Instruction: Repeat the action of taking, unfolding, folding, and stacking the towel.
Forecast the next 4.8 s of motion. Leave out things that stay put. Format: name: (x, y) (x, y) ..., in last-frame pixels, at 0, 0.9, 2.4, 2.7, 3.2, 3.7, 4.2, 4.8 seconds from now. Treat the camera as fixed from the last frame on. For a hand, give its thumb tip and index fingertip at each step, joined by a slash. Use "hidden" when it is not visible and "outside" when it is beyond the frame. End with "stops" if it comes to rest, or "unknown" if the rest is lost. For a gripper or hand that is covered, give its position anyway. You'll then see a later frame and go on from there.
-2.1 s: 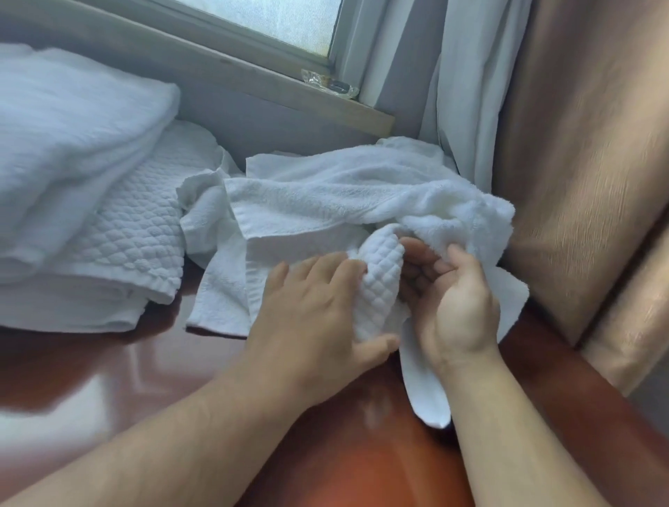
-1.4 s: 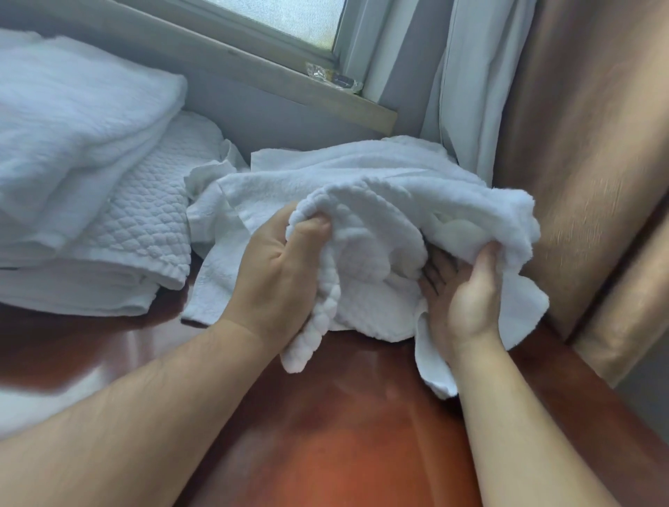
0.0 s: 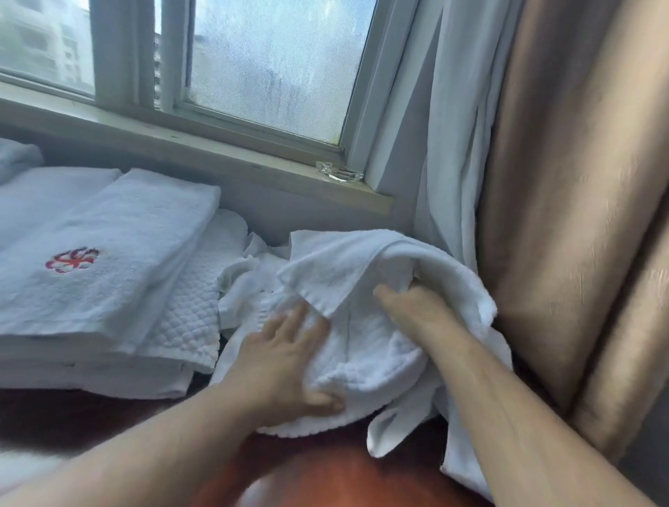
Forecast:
white waffle-textured towel: (350, 350) (398, 248) (371, 300) (356, 317) (328, 296) outside outside outside
left hand: (343, 406)/(329, 309) (368, 315)/(315, 187) (371, 318)/(351, 255) (360, 323)/(343, 269) (229, 239)/(247, 261) outside (69, 477)/(63, 502) (152, 434)/(120, 462)
right hand: (373, 284)/(385, 287) (476, 99)/(456, 105) (388, 261)/(398, 267) (380, 303)/(402, 322) (415, 215)/(408, 215) outside outside outside

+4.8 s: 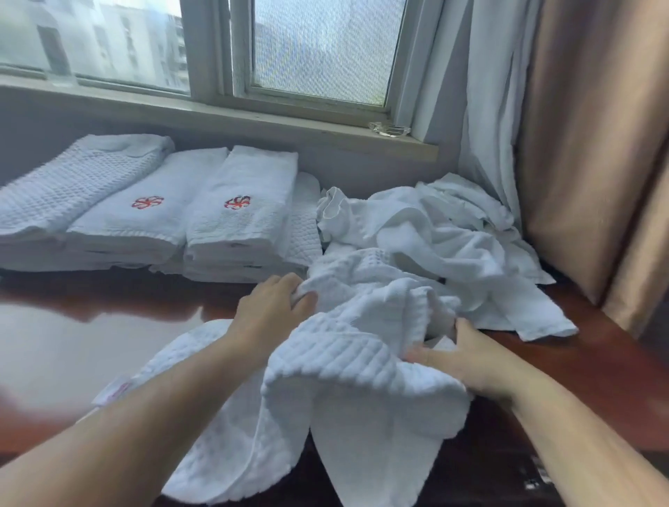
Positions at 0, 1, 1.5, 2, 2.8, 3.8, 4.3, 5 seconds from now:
white waffle-textured towel: (340, 371) (353, 416) (341, 408) (341, 407) (348, 408) (341, 404) (329, 411) (338, 410)
left hand: (308, 293)/(296, 305) (308, 369)/(266, 340) (278, 361)/(252, 341) (224, 298)/(195, 287) (354, 355)/(340, 310) (346, 371)/(341, 319) (323, 395)/(339, 334) (344, 360)/(350, 338)
right hand: (396, 351)/(423, 325) (414, 344)/(449, 370) (383, 331)/(406, 341) (349, 340)/(370, 308) (505, 324)/(538, 335) (482, 332)/(513, 352) (441, 311)/(470, 316) (468, 319)/(501, 334)

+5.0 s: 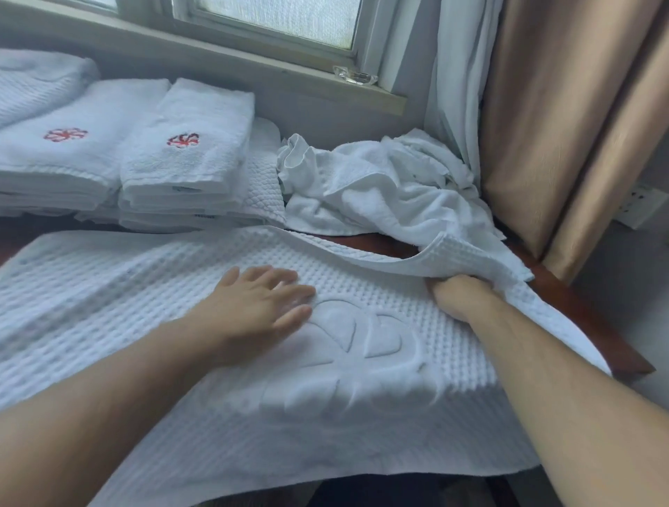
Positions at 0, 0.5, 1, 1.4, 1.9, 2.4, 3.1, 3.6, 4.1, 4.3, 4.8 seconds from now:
white waffle-textured towel: (303, 361) (326, 349) (321, 339) (337, 381) (336, 361) (344, 378) (346, 364) (355, 372) (365, 388) (363, 400) (354, 401)
left hand: (310, 309)/(316, 289) (320, 255)/(321, 218) (322, 228)/(334, 226) (369, 304)/(373, 306) (377, 300)/(365, 284) (378, 314)/(363, 313) (368, 294)/(354, 296) (357, 288)/(361, 290) (400, 319)/(395, 306) (409, 346)/(392, 344) (407, 361)/(389, 360)
right hand: (429, 270)/(458, 285) (414, 247)/(439, 252) (442, 270)/(452, 274) (500, 262)/(491, 282) (530, 239)/(523, 238) (510, 248)/(518, 254) (529, 273)/(514, 274) (496, 263)/(488, 260) (582, 291)/(580, 306) (572, 294)/(582, 311) (598, 317)/(619, 307)

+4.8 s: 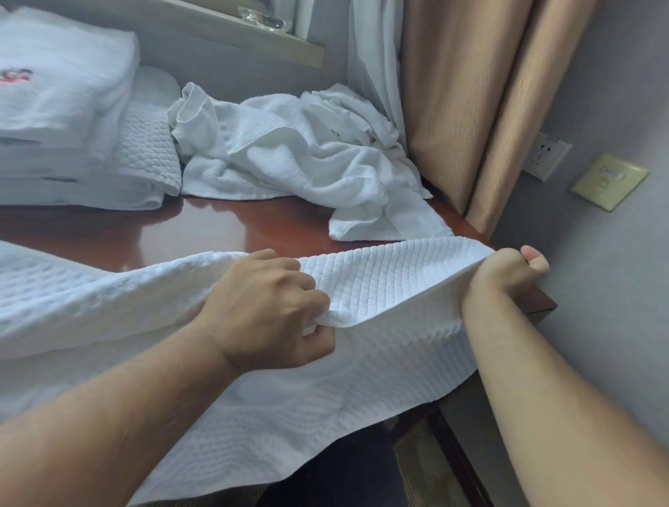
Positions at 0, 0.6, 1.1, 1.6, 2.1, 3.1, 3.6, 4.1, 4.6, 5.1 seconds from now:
white waffle-textured towel: (267, 376) (272, 378) (277, 380) (219, 365) (164, 366) (138, 365) (74, 382) (65, 407) (98, 393) (149, 367)
left hand: (311, 325)/(287, 326) (311, 320)/(285, 325) (308, 331)/(284, 332) (174, 327)/(148, 224) (103, 305)/(77, 249) outside outside outside outside (69, 359)/(92, 302)
right hand: (507, 262)/(525, 251) (496, 281)/(486, 250) (372, 251)/(375, 270) (348, 255)/(346, 244) (210, 239)/(222, 281) (106, 283)/(162, 274) (20, 323)/(56, 309) (12, 322)/(94, 324) (30, 314)/(116, 327) (205, 279)/(239, 244)

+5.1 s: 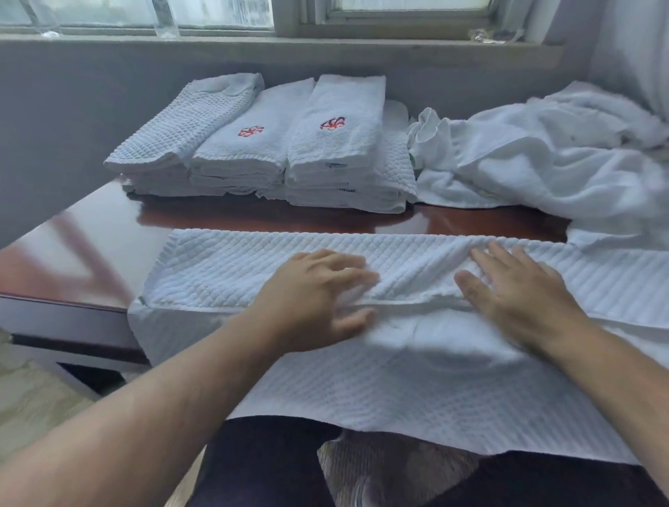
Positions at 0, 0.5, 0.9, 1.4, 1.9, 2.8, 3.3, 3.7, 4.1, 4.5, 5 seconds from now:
white waffle-textured towel: (408, 335) (418, 326) (432, 332) (395, 319) (437, 327) (359, 308) (335, 294) (319, 292) (325, 284) (376, 305) (374, 305)
left hand: (374, 313)/(378, 277) (356, 280)/(345, 281) (443, 293)/(449, 255) (510, 292)/(506, 304) (434, 290)/(432, 272) (180, 255)/(166, 252) (179, 209)/(171, 225) (161, 210)/(170, 201) (199, 230)/(196, 212) (439, 287)/(442, 255) (461, 285)/(475, 280)
right hand: (461, 273)/(471, 248) (480, 284)/(474, 280) (571, 299)/(567, 263) outside (488, 266)/(466, 253) (280, 287)/(278, 253) (267, 248)/(268, 233) (285, 253)/(290, 259) (295, 269)/(291, 242) (545, 324)/(537, 277) outside/(664, 291)

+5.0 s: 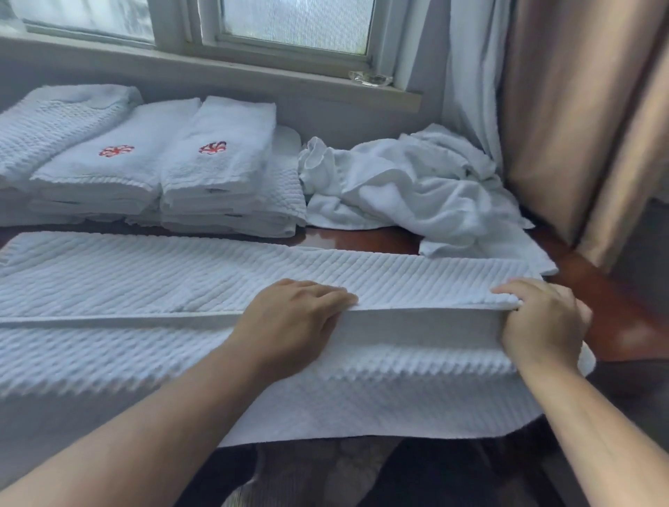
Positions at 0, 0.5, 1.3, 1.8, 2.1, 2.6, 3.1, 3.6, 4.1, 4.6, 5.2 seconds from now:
white waffle-textured towel: (261, 335) (255, 332) (272, 336) (301, 335) (305, 336) (319, 340) (304, 325) (334, 306) (349, 310) (312, 296) (216, 293)
left hand: (338, 306)/(352, 300) (343, 317)/(349, 316) (400, 366)/(409, 328) (443, 386)/(448, 349) (439, 386)/(448, 349) (437, 385)/(451, 355) (436, 340)/(402, 358) (425, 260)/(399, 268) (415, 261)/(400, 260) (286, 253)/(285, 231) outside
right hand: (522, 307)/(493, 294) (465, 285)/(498, 285) (565, 360)/(573, 342) (554, 398)/(550, 410) (547, 407)/(515, 394) (599, 410)/(620, 388) (580, 332)/(564, 286) (536, 263)/(530, 258) (509, 263)/(516, 268) (372, 281)/(378, 277) (158, 250)/(161, 246)

